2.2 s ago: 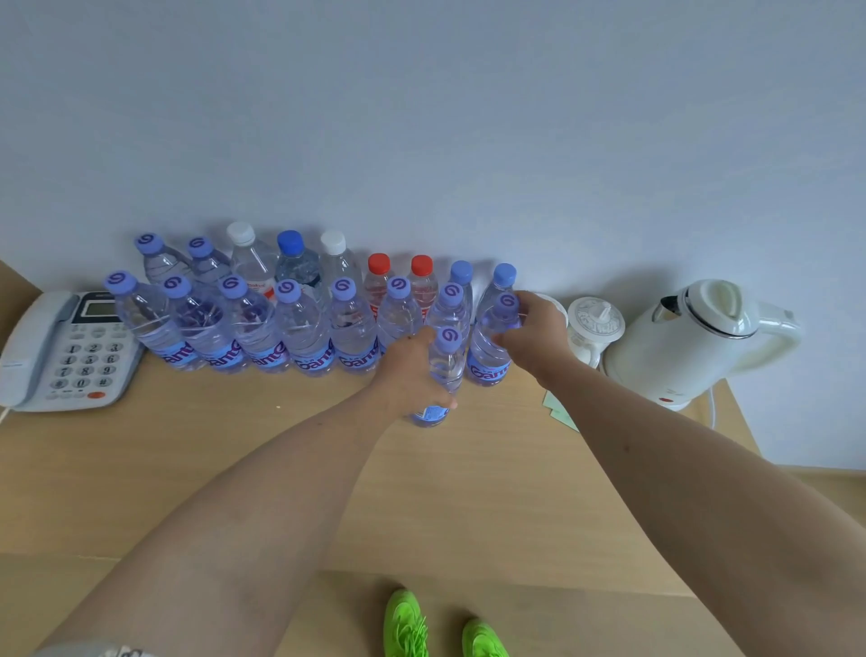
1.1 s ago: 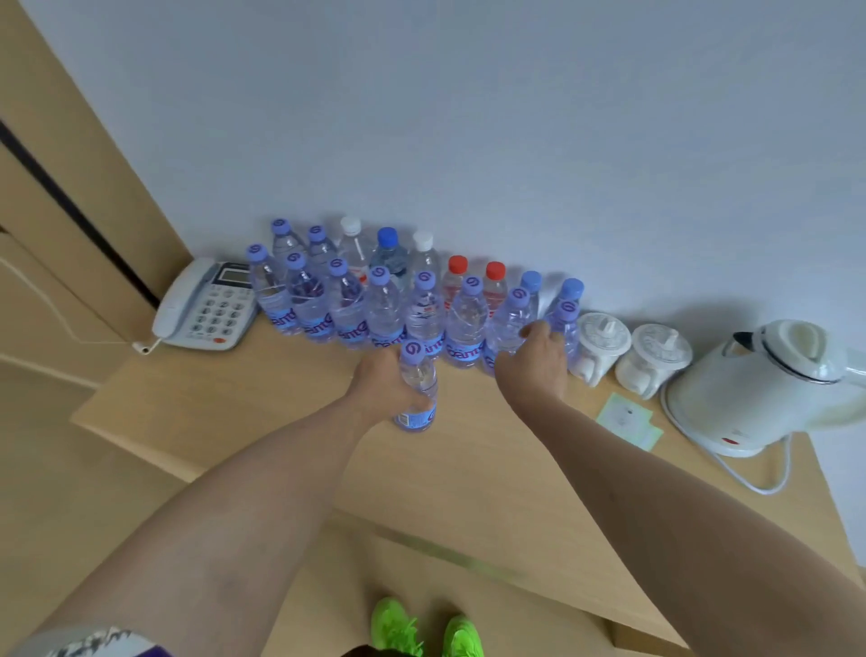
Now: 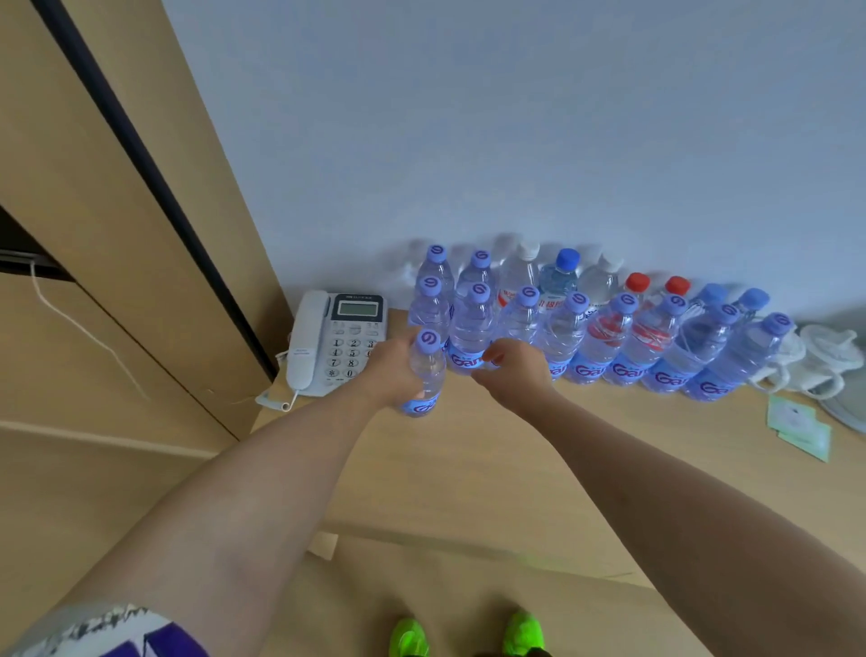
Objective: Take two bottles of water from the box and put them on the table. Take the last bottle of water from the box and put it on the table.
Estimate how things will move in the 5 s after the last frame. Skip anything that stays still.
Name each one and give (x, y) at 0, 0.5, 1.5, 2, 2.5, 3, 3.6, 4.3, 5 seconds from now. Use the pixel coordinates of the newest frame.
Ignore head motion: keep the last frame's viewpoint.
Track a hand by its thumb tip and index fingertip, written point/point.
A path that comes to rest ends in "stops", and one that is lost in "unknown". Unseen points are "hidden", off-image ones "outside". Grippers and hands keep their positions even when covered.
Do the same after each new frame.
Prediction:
left hand: (421, 384)/(431, 347) (438, 371)/(423, 353) (457, 342)/(433, 292) (839, 462)/(824, 373) outside unknown
right hand: (479, 371)/(484, 360) (454, 374)/(463, 363) (513, 394)/(527, 368) outside outside unknown

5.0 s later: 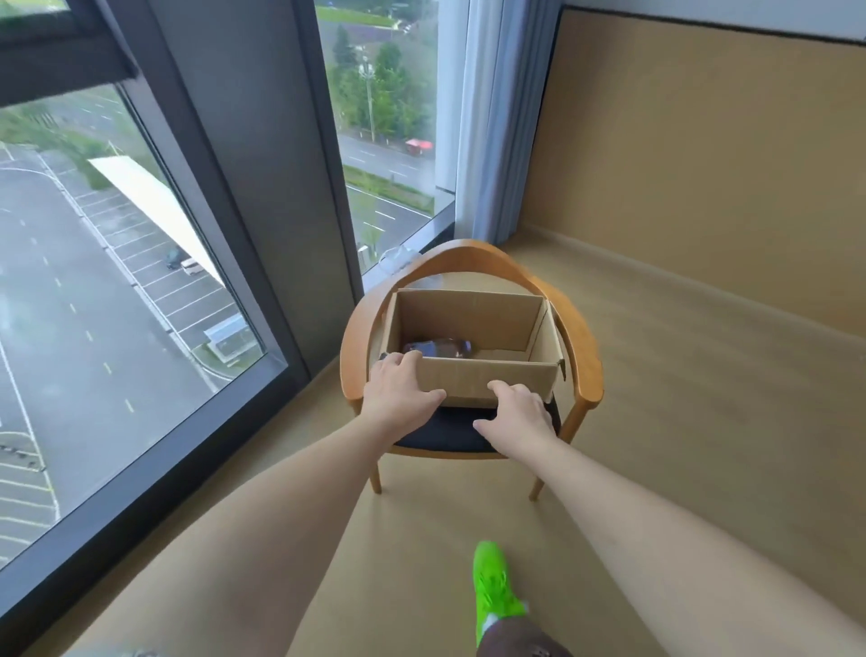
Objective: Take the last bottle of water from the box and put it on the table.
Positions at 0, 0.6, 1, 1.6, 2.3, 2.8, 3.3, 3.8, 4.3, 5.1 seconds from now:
clear water bottle with purple cap and label: (436, 348) (436, 348) (436, 348) (442, 350) (434, 296) (285, 281) outside hidden hidden hidden
left hand: (443, 387)/(421, 355) (448, 315)/(432, 301) (442, 342)/(430, 330) (432, 355)/(433, 345) (444, 307)/(424, 294) (309, 291)/(265, 286) outside unknown
right hand: (474, 417)/(491, 383) (471, 328)/(480, 316) (466, 350)/(474, 345) (466, 364)/(473, 358) (455, 316)/(462, 309) (334, 304)/(336, 286) outside unknown

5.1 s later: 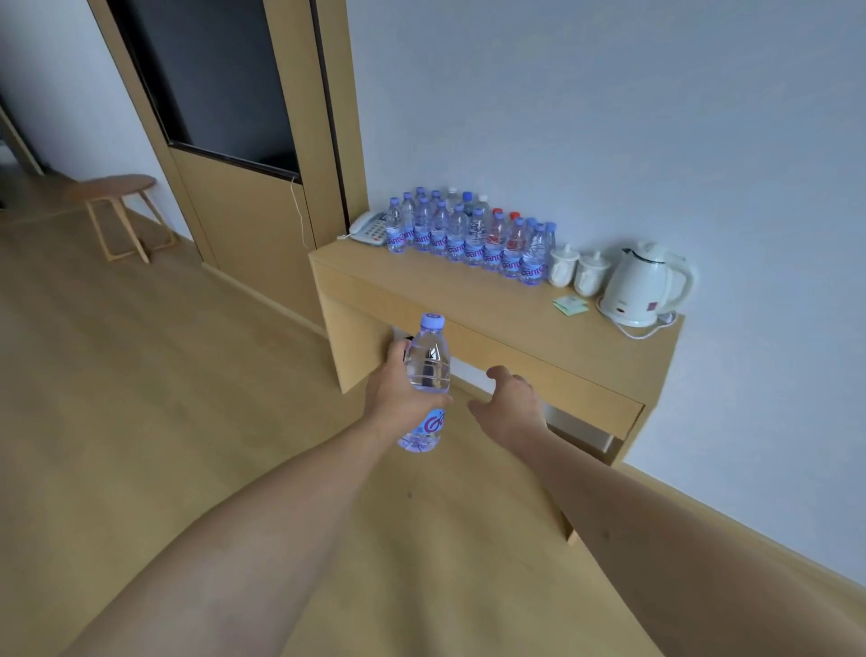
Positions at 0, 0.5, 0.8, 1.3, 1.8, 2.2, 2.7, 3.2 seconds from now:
clear water bottle with purple cap and label: (426, 383) (404, 290) (397, 252) (399, 242) (405, 234) (408, 230) stops
left hand: (453, 399)/(422, 350) (419, 299)/(400, 272) (410, 258)/(390, 237) (406, 250)/(397, 231) (408, 240)/(407, 224) (416, 234)/(413, 222) (412, 221)/(413, 212) (412, 220)/(416, 211)
right hand: (474, 401)/(490, 371) (436, 294)/(449, 280) (425, 263)/(438, 253) (418, 252)/(432, 247) (416, 249)/(430, 247) (422, 250)/(433, 248) (423, 241)/(434, 238) (423, 238)/(432, 236)

